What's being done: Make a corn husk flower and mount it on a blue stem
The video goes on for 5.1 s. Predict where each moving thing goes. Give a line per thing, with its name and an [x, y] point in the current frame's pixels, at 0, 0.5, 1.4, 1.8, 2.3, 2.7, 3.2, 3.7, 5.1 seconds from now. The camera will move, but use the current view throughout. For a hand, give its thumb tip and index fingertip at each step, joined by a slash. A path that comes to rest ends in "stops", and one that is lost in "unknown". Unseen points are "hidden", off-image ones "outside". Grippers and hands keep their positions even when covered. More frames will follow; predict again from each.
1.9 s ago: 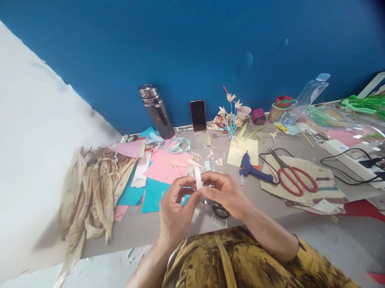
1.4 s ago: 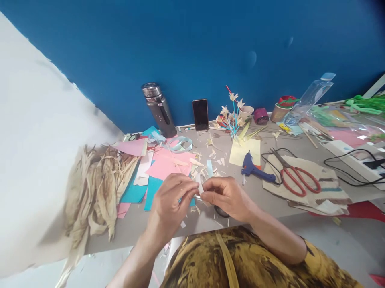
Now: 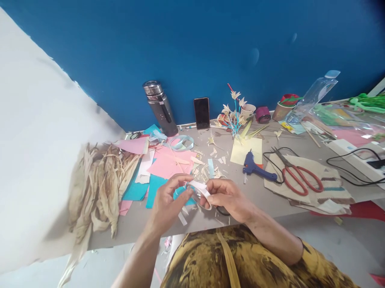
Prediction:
white tape roll: [198, 196] [197, 211] [192, 220] [185, 210] [180, 208] [179, 213] [170, 194] stops
small black-handled scissors: [220, 210] [220, 210] [220, 210] [216, 202] [213, 201] [204, 200] [205, 200] [216, 205] [225, 198]
small piece of white tape: hidden hidden hidden hidden hidden hidden [162, 178] [172, 178] [217, 164]
left hand: [191, 189]/[192, 182] [198, 191]/[198, 193] [192, 201]/[194, 196] [186, 194]/[187, 191] [182, 191]/[183, 189] [182, 195]/[184, 193] [169, 180]/[174, 176] [173, 179]/[173, 185] [219, 173]/[215, 174]
right hand: [207, 200]/[206, 201] [207, 188]/[209, 192] [219, 189]/[220, 193] [226, 206]/[227, 206] [215, 222]/[223, 212] [207, 210]/[217, 210] [214, 207]/[216, 208] [226, 211]/[227, 208] [218, 154]/[221, 164]

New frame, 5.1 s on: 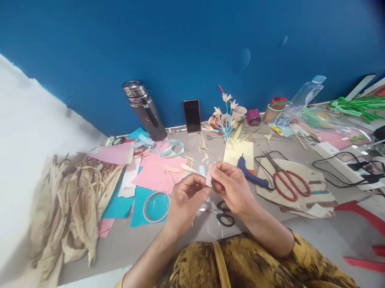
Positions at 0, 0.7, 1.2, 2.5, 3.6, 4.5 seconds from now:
left hand: [211, 189]/[207, 189] [206, 183]/[205, 187] [207, 180]/[208, 181] [207, 178]/[206, 182] [207, 177]/[206, 181] [204, 181]/[205, 182]
right hand: [209, 168]/[213, 178] [220, 167]/[215, 164] [206, 170]/[207, 172] [207, 172]/[208, 175] [205, 171]/[207, 175] [203, 172]/[205, 177]

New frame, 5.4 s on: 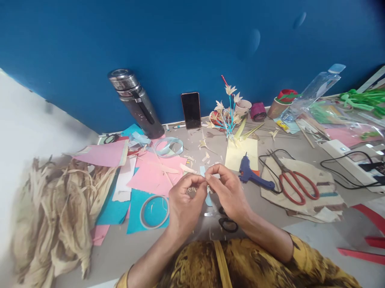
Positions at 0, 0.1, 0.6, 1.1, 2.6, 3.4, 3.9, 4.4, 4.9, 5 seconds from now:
right hand: [207, 176]/[208, 181] [208, 175]/[208, 181] [206, 176]/[208, 182] [205, 176]/[207, 183] [203, 178]/[207, 184] [205, 177]/[206, 183] [204, 185]/[207, 185] [204, 182]/[208, 184] stops

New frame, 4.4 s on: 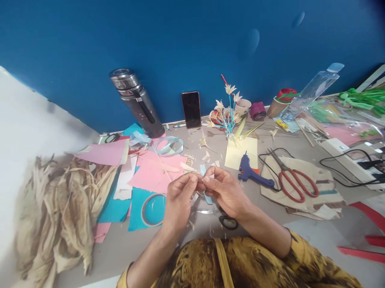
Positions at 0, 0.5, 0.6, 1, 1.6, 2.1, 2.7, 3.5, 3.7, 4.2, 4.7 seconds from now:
small piece of white tape: [200, 178] [204, 180] [205, 180] [204, 180] [203, 181] [203, 180] [204, 179] [200, 177] [202, 177] [210, 174] [207, 184]
left hand: [198, 177]/[203, 187] [205, 181]/[205, 188] [205, 181]/[205, 188] [204, 181]/[205, 188] [203, 181]/[205, 189] [203, 182]/[205, 188] [204, 180]/[203, 190] [193, 177]/[195, 185] [194, 177]/[196, 186] [191, 174]/[196, 179] [208, 183]/[205, 187]
right hand: [204, 179]/[209, 181] [206, 177]/[210, 181] [206, 178]/[210, 182] [205, 179]/[209, 182] [204, 179]/[209, 183] [203, 179]/[210, 183] [205, 175]/[210, 181] [221, 167]/[210, 178] [218, 172]/[210, 180] [214, 173]/[217, 181] [211, 186]/[211, 189]

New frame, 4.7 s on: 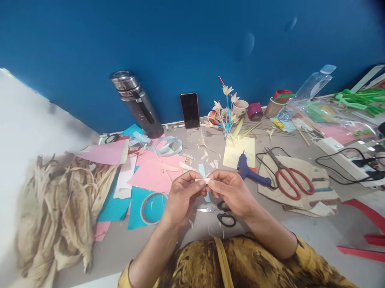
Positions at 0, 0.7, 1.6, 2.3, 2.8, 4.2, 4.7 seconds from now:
left hand: [206, 180]/[202, 184] [201, 184]/[199, 188] [199, 185]/[198, 190] [200, 183]/[201, 179] [203, 182]/[200, 180] [203, 179]/[200, 178] [195, 175]/[203, 178]
right hand: [209, 182]/[209, 186] [205, 185]/[205, 190] [203, 186]/[205, 192] [204, 181]/[205, 188] [205, 179]/[205, 188] [208, 181]/[205, 179] [211, 176]/[210, 180]

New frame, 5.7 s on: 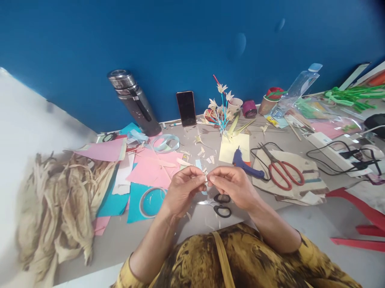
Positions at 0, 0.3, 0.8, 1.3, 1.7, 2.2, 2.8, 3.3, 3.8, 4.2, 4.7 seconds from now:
left hand: [207, 177]/[203, 179] [209, 181]/[203, 177] stops
right hand: [210, 177]/[209, 183] [211, 183]/[209, 188] [211, 185]/[209, 190] [211, 185]/[209, 190] [211, 185]/[209, 190] [211, 184]/[210, 189] [211, 182]/[211, 186] [211, 188]/[208, 192] [210, 186]/[207, 190] [209, 185]/[207, 188] [213, 186]/[208, 190]

